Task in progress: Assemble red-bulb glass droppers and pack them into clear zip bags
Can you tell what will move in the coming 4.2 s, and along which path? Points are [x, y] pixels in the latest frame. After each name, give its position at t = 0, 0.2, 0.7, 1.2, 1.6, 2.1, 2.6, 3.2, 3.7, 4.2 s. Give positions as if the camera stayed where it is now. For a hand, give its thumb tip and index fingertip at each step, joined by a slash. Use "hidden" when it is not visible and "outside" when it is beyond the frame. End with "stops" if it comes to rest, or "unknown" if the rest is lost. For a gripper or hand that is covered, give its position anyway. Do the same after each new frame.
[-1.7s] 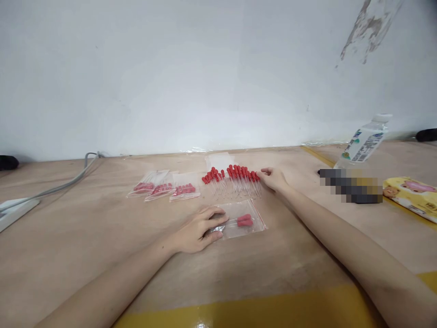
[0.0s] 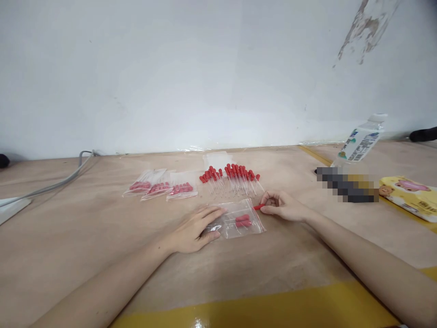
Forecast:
clear zip bag: [239, 219] [239, 219] [238, 219] [234, 213] stops
red-bulb glass dropper: [249, 210] [238, 216] [229, 211] [229, 211] [229, 211] [229, 211] [229, 211] hidden hidden hidden
red-bulb glass dropper: hidden hidden hidden [261, 181] [262, 174] [260, 187] [249, 195] [230, 206] stops
left hand: [219, 233]/[228, 211] [219, 233]/[229, 211] [219, 234]/[229, 214] [217, 225]/[222, 205] [216, 222]/[219, 210] [217, 226]/[220, 210] stops
right hand: [259, 210]/[263, 207] [253, 212]/[254, 210] [249, 210]/[251, 215] [255, 183]/[259, 177] [259, 177]/[263, 164] [257, 186]/[266, 180] [254, 193]/[254, 189] [243, 201]/[244, 203] [259, 177]/[262, 179] [262, 166]/[264, 170]

